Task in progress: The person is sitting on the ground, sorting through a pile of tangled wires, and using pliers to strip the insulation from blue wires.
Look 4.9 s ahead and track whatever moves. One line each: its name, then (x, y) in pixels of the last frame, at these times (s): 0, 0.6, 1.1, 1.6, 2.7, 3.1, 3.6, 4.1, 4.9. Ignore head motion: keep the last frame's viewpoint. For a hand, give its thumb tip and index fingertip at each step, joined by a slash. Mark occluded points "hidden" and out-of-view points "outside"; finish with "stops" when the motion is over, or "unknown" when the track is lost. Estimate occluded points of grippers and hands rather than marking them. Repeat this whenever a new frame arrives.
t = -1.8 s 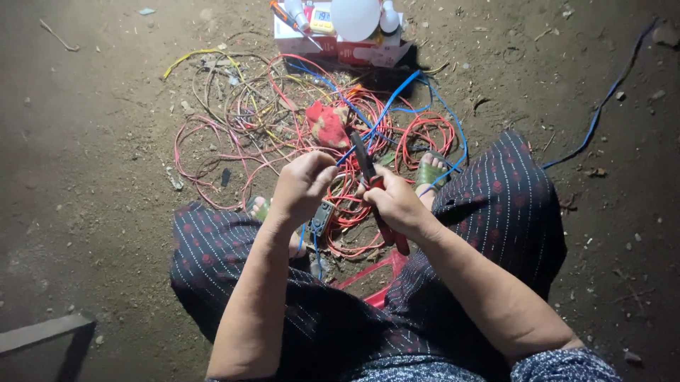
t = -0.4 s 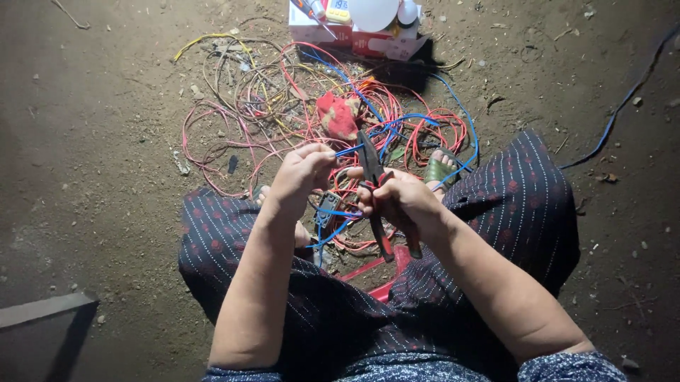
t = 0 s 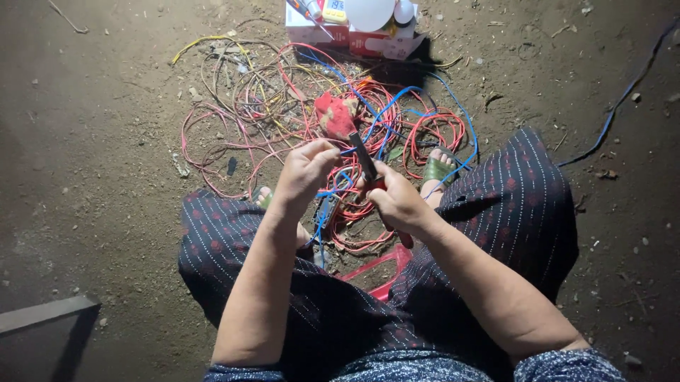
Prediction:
blue insulated wire: (348, 151) (357, 158) (350, 144) (357, 152) (353, 153) (364, 149) (355, 157) (365, 154) (355, 161)
left hand: (337, 152)/(341, 161) (351, 165)/(341, 164) (321, 155)/(326, 151) (342, 158)/(348, 168) (334, 163)/(335, 160) (351, 160)/(352, 163) (337, 159)/(335, 160) (349, 159)/(347, 163) (340, 161)/(342, 162)
right hand: (368, 198)/(359, 179) (374, 202)/(369, 195) (375, 185)/(374, 176) (366, 189)/(360, 176) (379, 187)/(379, 180) (376, 187)/(370, 176) (377, 192)/(375, 184) (370, 207)/(362, 198) (369, 205)/(362, 199)

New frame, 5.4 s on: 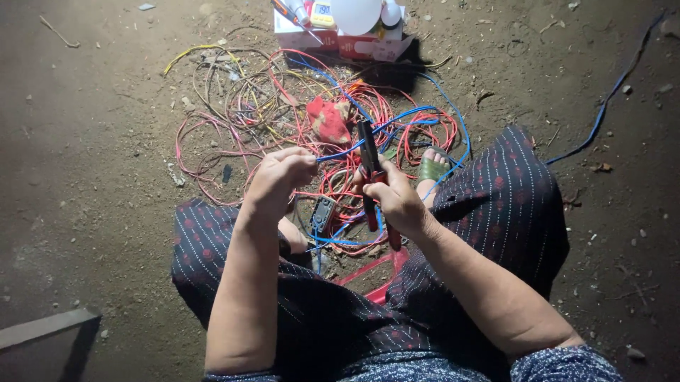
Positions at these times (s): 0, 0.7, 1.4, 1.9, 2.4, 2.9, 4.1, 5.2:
red and black handled pliers: (376, 178) (367, 199) (378, 178) (374, 184) (370, 178) (594, 37) (356, 196) (385, 192)
blue insulated wire: (340, 154) (335, 164) (342, 150) (347, 151) (293, 118) (386, 87) (331, 158) (352, 160)
left hand: (311, 159)/(315, 165) (325, 159)/(315, 168) (318, 167)/(323, 168) (328, 167)/(332, 164) (255, 160)/(261, 154) (303, 170)/(307, 161) (318, 163)/(324, 167) (333, 168)/(338, 164)
right hand: (364, 189)/(353, 163) (361, 197)/(360, 192) (362, 186)/(354, 173) (357, 188)/(363, 183) (360, 188)/(351, 182) (592, 36)/(596, 17) (356, 196)/(344, 188) (379, 198)/(364, 179)

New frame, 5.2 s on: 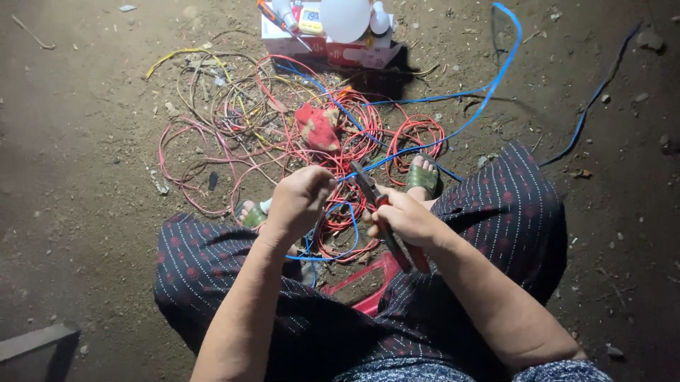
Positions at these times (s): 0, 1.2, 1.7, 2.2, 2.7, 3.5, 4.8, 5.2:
red and black handled pliers: (382, 208) (390, 195) (377, 180) (384, 188) (372, 197) (381, 189) (367, 205) (388, 185)
blue insulated wire: (348, 177) (357, 175) (356, 169) (351, 169) (354, 170) (349, 154) (361, 169) (349, 159)
left hand: (330, 187)/(335, 182) (339, 183)/(348, 189) (343, 182)/(347, 183) (329, 176)/(338, 184) (344, 183)/(353, 180) (330, 179)/(340, 185) (336, 184)/(340, 185) (314, 181)/(318, 182)
right hand: (376, 214)/(360, 194) (369, 205)/(361, 185) (374, 197)/(380, 153) (372, 199)/(362, 177) (368, 210)/(353, 187) (370, 200)/(359, 175) (364, 215)/(351, 196) (377, 196)/(372, 185)

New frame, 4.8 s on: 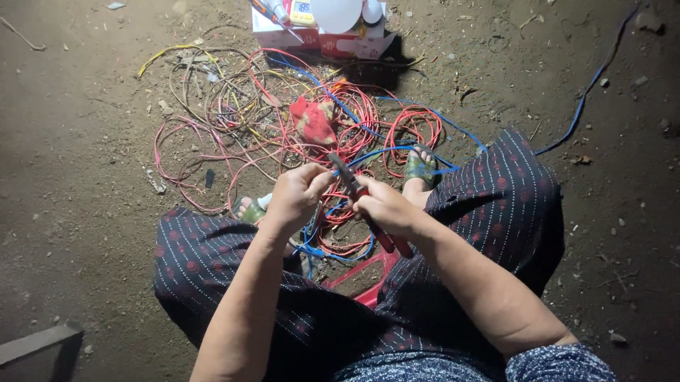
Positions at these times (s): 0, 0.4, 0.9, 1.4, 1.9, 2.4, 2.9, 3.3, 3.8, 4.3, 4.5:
red and black handled pliers: (361, 198) (383, 178) (385, 166) (496, 106) (388, 144) (363, 184) (367, 193) stops
blue insulated wire: (354, 162) (342, 152) (340, 151) (376, 137) (357, 189) (331, 176) (338, 172) stops
left hand: (330, 178)/(333, 179) (306, 176)/(311, 177) (311, 166)/(310, 171) (295, 181)/(296, 188) (327, 203)/(328, 210) (313, 190)/(317, 191) (323, 184)/(327, 186) (317, 184)/(322, 180) (319, 180)/(319, 183) (323, 176)/(324, 180) (318, 176)/(324, 179)
right hand: (358, 208)/(345, 190) (372, 189)/(367, 178) (378, 179)/(373, 160) (482, 118)/(482, 102) (399, 166)/(405, 154) (363, 201)/(351, 180) (365, 209)/(353, 179) (365, 201)/(357, 194) (360, 204)/(354, 196) (360, 207)/(349, 193) (358, 204)/(346, 196)

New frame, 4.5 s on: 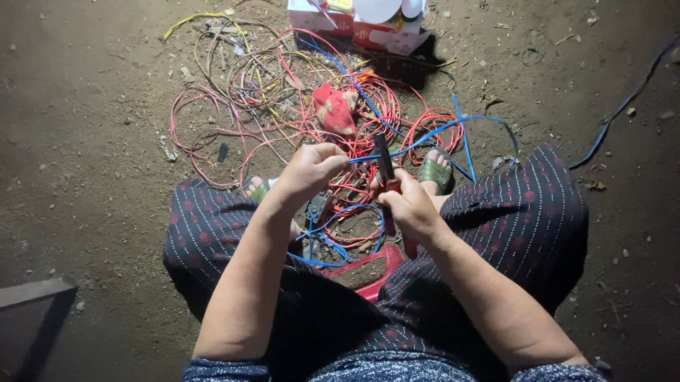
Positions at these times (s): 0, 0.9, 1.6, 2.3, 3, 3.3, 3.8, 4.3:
red and black handled pliers: (392, 187) (412, 179) (401, 188) (403, 182) (416, 173) (416, 162) (415, 181) (408, 185)
blue insulated wire: (367, 158) (383, 157) (374, 156) (380, 158) (386, 150) (385, 150) (384, 153) (380, 156)
left hand: (344, 163)/(349, 167) (357, 169)/(360, 166) (353, 159)/(356, 166) (365, 164)/(369, 171) (359, 162)/(366, 166) (358, 160)/(362, 165) (359, 164)/(361, 165) (356, 172)/(360, 169)
right hand: (381, 197)/(370, 187) (395, 190)/(389, 175) (402, 192)/(374, 166) (386, 197)/(384, 163) (409, 178)/(402, 168) (406, 177)/(417, 140) (409, 177)/(404, 162) (385, 190)/(389, 191)

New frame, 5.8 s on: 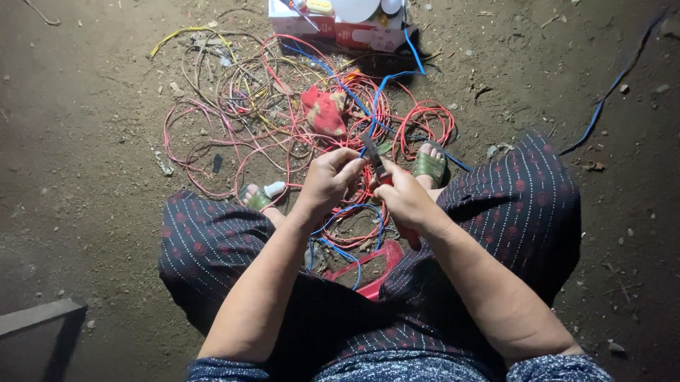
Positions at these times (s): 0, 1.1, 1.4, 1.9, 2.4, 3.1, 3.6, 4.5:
red and black handled pliers: (386, 183) (383, 173) (378, 178) (388, 182) (382, 181) (382, 190) (371, 179) (392, 173)
blue insulated wire: (364, 150) (364, 150) (364, 151) (363, 156) (361, 155) (361, 158) (348, 157) (359, 146)
left hand: (362, 163)/(367, 163) (356, 169)/(362, 168) (355, 165)/(363, 167) (350, 173)/(355, 167) (351, 164)/(355, 166) (352, 163)/(354, 162) (334, 166)/(339, 165) (335, 161)/(339, 154)
right hand: (378, 197)/(369, 169) (382, 190)/(379, 148) (380, 195)/(377, 158) (383, 183)/(373, 174) (376, 196)/(364, 176) (366, 201)/(361, 191) (364, 197)/(360, 170) (388, 186)/(383, 152)

